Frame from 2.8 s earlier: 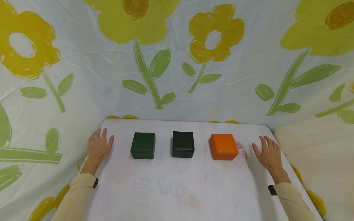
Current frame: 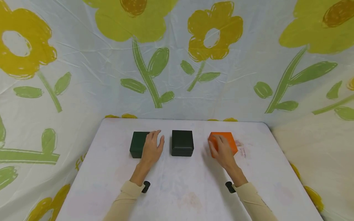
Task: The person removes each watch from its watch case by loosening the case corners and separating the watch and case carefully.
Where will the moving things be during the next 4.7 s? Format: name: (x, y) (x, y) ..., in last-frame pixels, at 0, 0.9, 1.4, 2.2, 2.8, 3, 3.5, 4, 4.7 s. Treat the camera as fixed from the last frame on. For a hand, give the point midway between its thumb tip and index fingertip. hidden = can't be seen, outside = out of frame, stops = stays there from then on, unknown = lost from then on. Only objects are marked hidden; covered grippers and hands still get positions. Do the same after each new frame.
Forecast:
black hinged watch box: (183, 143) (183, 143) (183, 143) (183, 143) (183, 145) (183, 146) (184, 149) (184, 153) (184, 158)
left hand: (168, 134) (179, 140) (180, 141) (180, 142) (180, 144) (180, 145) (181, 149) (181, 153) (181, 158)
right hand: (217, 140) (203, 142) (200, 143) (197, 145) (197, 147) (197, 149) (198, 152) (198, 157) (198, 162)

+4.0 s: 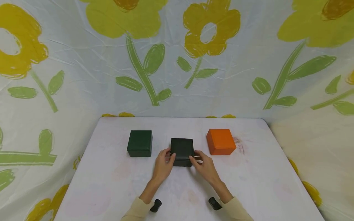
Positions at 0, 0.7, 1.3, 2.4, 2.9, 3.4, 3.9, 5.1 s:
black hinged watch box: (182, 152) (182, 157) (182, 161) stops
left hand: (179, 152) (179, 157) (178, 161) (179, 167) stops
right hand: (196, 155) (196, 160) (196, 165) (194, 167) (193, 166) (192, 166) (192, 163) (192, 159)

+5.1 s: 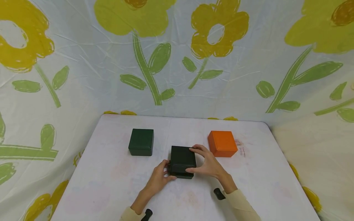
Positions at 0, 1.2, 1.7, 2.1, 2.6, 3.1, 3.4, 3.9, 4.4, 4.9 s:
left hand: (180, 170) (180, 171) (180, 168) (179, 166) (178, 166) (179, 166) (178, 166) (178, 165) (177, 160) (181, 159)
right hand: (194, 160) (195, 150) (196, 146) (198, 143) (199, 144) (200, 142) (200, 143) (201, 145) (204, 153) (198, 159)

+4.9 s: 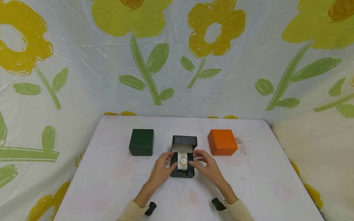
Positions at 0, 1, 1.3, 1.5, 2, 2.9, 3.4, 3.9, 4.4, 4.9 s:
cream-strapped wristwatch: (183, 161) (183, 161) (183, 162) (183, 162) (184, 163) (184, 164) (184, 164) (185, 163) (186, 164) (189, 167)
white watch cushion: (181, 161) (182, 160) (182, 160) (182, 160) (182, 161) (182, 161) (183, 161) (184, 160) (184, 162) (188, 165)
left hand: (181, 159) (185, 160) (186, 161) (186, 161) (186, 161) (186, 159) (186, 157) (187, 156) (187, 156) (190, 159)
right hand: (198, 158) (190, 161) (190, 161) (190, 161) (190, 162) (190, 162) (190, 162) (191, 161) (192, 161) (196, 164)

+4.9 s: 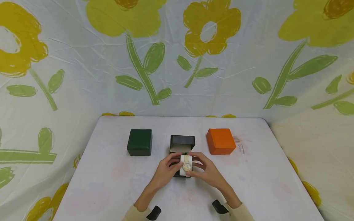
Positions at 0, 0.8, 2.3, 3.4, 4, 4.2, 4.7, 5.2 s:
cream-strapped wristwatch: (187, 166) (192, 168) (200, 170) stops
white watch cushion: (185, 165) (190, 166) (198, 169) stops
left hand: (188, 159) (193, 160) (201, 162) stops
right hand: (194, 163) (199, 165) (202, 169) (202, 172) stops

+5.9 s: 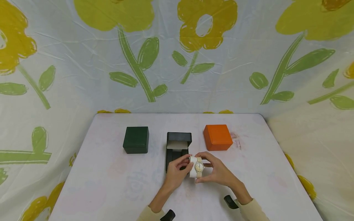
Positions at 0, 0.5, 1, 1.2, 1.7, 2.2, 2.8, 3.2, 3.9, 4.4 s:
cream-strapped wristwatch: (199, 167) (199, 167) (198, 169) (198, 170) (199, 169) (197, 164) (200, 166) (200, 164) (200, 160) (202, 161)
left hand: (198, 160) (198, 159) (198, 161) (198, 163) (198, 162) (195, 159) (196, 159) (194, 157) (192, 154) (191, 154)
right hand: (201, 169) (202, 169) (205, 166) (207, 165) (207, 162) (200, 165) (201, 167) (201, 165) (202, 163) (205, 163)

